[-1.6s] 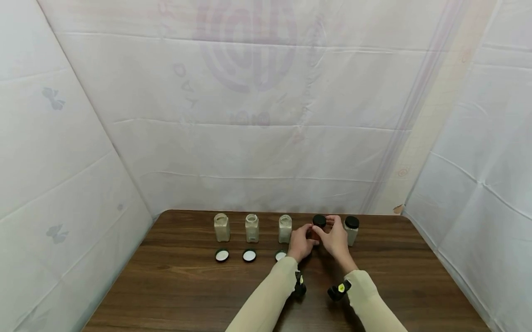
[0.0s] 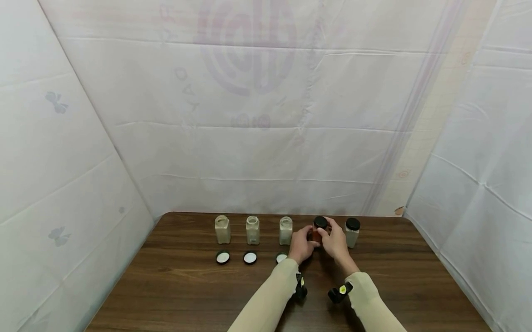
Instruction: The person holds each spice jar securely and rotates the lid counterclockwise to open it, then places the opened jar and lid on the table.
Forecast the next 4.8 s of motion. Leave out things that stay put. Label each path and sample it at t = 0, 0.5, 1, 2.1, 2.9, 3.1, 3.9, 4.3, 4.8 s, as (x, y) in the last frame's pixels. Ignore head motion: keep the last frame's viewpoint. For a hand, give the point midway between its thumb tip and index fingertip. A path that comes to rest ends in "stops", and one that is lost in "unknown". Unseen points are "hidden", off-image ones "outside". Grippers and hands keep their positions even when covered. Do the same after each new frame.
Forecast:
black jar lid with white liner: (321, 222) (321, 222) (322, 219) (327, 218) (326, 217) (327, 218) (328, 221) (329, 225) (331, 231)

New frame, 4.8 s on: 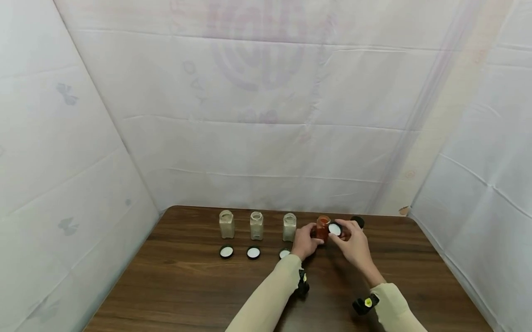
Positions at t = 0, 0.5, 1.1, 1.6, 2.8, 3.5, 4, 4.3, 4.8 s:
black jar lid with white liner: (335, 229) (338, 238) (337, 241) (333, 245) (321, 255) stops
right hand: (327, 229) (330, 238) (329, 241) (326, 245) (315, 256) (313, 258) (312, 258) (312, 257) (322, 250)

